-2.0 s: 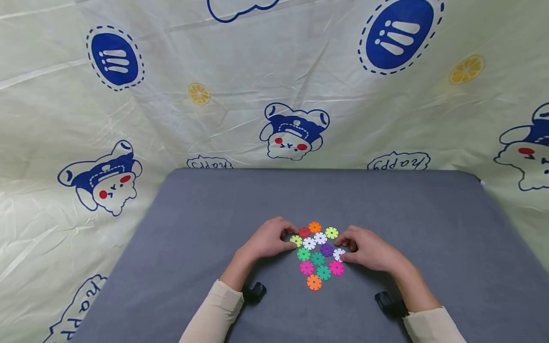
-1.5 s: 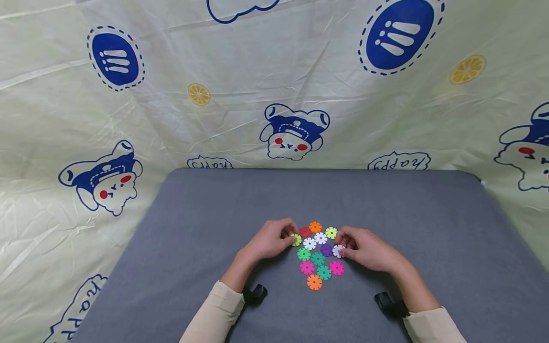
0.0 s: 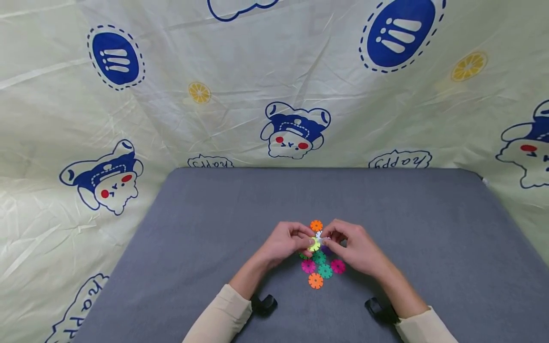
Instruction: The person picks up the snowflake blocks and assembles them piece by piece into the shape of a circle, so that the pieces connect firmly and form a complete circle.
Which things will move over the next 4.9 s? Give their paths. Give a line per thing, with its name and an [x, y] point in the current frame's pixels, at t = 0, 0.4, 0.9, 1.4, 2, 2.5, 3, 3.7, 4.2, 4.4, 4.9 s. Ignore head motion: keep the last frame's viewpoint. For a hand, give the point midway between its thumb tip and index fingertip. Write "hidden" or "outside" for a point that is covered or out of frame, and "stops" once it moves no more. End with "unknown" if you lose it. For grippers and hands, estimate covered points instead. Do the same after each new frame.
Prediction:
yellow-green snowflake block: [314, 244] [313, 246] [314, 246] [308, 240] [307, 237] [306, 233] [307, 234] [310, 243] [310, 250] stops
purple snowflake block: [326, 250] [326, 250] [326, 250] [326, 250] [330, 248] [328, 237] [329, 235] [328, 234] [324, 236] [322, 234] [319, 233]
right hand: [330, 240] [330, 241] [330, 243] [333, 244] [337, 247] [336, 237] [334, 236] [334, 235] [333, 236] [336, 234] [341, 253]

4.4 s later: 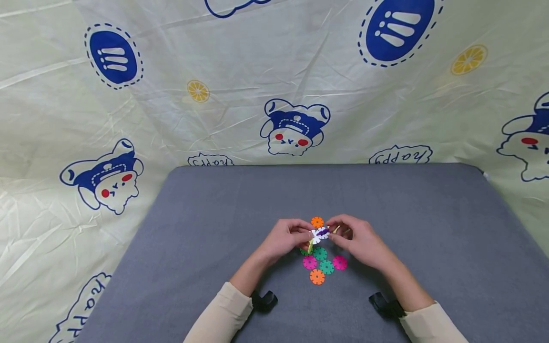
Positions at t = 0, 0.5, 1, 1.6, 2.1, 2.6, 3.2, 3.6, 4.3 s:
yellow-green snowflake block: [310, 247] [310, 247] [310, 247] [310, 249] [310, 251] [311, 253] [311, 256] [315, 261] [311, 260]
white snowflake block: [316, 236] [314, 236] [314, 236] [314, 237] [315, 240] [316, 243] [315, 245] [314, 250] [307, 248]
purple snowflake block: [323, 231] [320, 230] [320, 230] [320, 232] [322, 234] [323, 237] [321, 240] [318, 242] [311, 239]
pink snowflake block: [340, 263] [340, 263] [340, 262] [340, 249] [340, 231] [333, 232] [329, 235] [323, 233] [316, 232]
right hand: [337, 231] [342, 249] [346, 259] [346, 245] [346, 225] [341, 226] [336, 231] [332, 228] [331, 235]

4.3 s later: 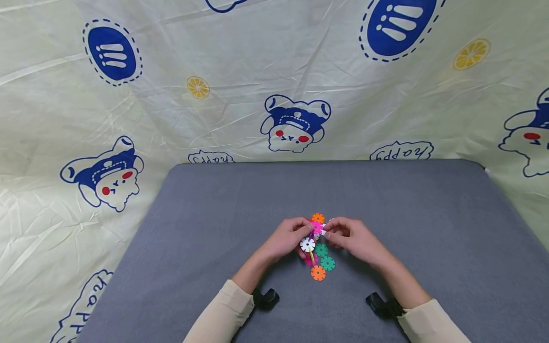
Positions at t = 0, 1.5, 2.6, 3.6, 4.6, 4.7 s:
teal snowflake block: [328, 263] [328, 234] [328, 231] [325, 229] stops
right hand: [332, 232] [338, 231] [337, 230] [334, 229] [334, 243] [335, 240]

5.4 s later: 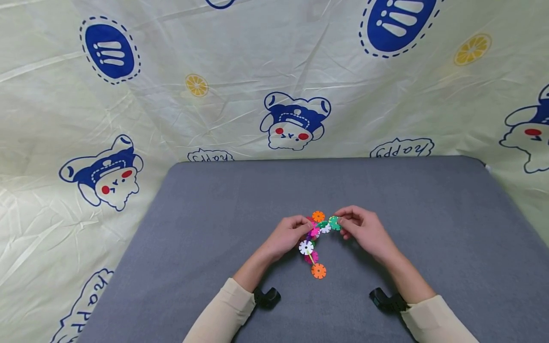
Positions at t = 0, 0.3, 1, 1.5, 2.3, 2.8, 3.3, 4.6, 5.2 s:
yellow-green snowflake block: [311, 259] [311, 260] [315, 265] [317, 265] [318, 271] [317, 267] [317, 267] [313, 266] [307, 268]
white snowflake block: [306, 248] [306, 249] [309, 255] [311, 254] [311, 261] [310, 258] [309, 259] [304, 256] [300, 259]
purple snowflake block: [310, 238] [310, 239] [312, 245] [312, 244] [311, 251] [309, 249] [308, 250] [305, 246] hidden
teal snowflake block: [335, 223] [334, 221] [331, 226] [329, 225] [326, 228] [321, 226] [322, 226] [320, 225] [317, 227]
right hand: [344, 217] [344, 216] [340, 222] [339, 221] [337, 220] [344, 219] [344, 218] [341, 224] [335, 227]

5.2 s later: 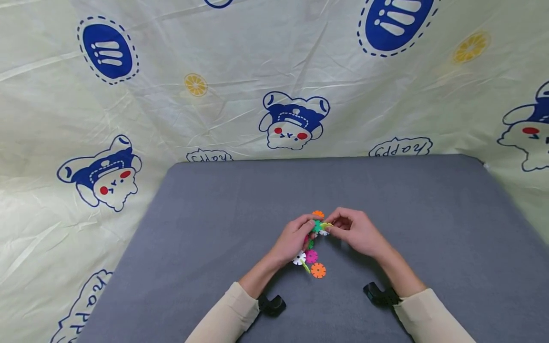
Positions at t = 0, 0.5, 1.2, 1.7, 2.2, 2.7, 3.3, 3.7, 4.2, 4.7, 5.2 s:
yellow-green snowflake block: [306, 268] [315, 274] [316, 271] [317, 271] [317, 269] [316, 270] [317, 270] [320, 270] [316, 263] [315, 262] [322, 260]
white snowflake block: [299, 258] [306, 266] [305, 265] [305, 265] [306, 265] [305, 266] [306, 265] [308, 266] [304, 260] [303, 260] [310, 261]
teal snowflake block: [317, 227] [309, 226] [304, 226] [303, 226] [303, 226] [303, 226] [302, 227] [302, 227] [291, 221] [291, 221] [299, 229]
yellow-green snowflake block: [326, 226] [322, 228] [319, 226] [318, 226] [318, 226] [317, 225] [318, 228] [318, 226] [305, 222] stops
white snowflake block: [325, 231] [325, 231] [324, 230] [326, 236] [328, 229] [328, 223] [325, 227] [322, 225] [314, 217] stops
green snowflake block: [311, 244] [311, 244] [311, 244] [311, 244] [311, 244] [311, 244] [311, 244] [311, 244] [311, 244] [307, 245] [324, 247]
left hand: [328, 219] [329, 223] [324, 222] [324, 222] [323, 222] [324, 222] [325, 224] [324, 224] [315, 217] [313, 216] [315, 212]
right hand: [334, 226] [330, 228] [334, 226] [334, 234] [338, 227] [339, 218] [334, 222] [333, 220] [331, 225] [320, 243] [329, 245]

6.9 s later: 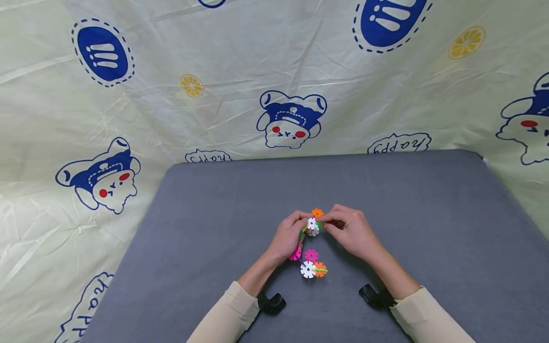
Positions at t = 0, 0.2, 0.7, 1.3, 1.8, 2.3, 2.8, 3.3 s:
pink snowflake block: [311, 255] [311, 255] [311, 255] [311, 255] [311, 254] [320, 243] [327, 222] [326, 222]
right hand: [328, 222] [328, 224] [328, 223] [326, 227] [318, 252] [327, 238] [335, 215] [334, 215]

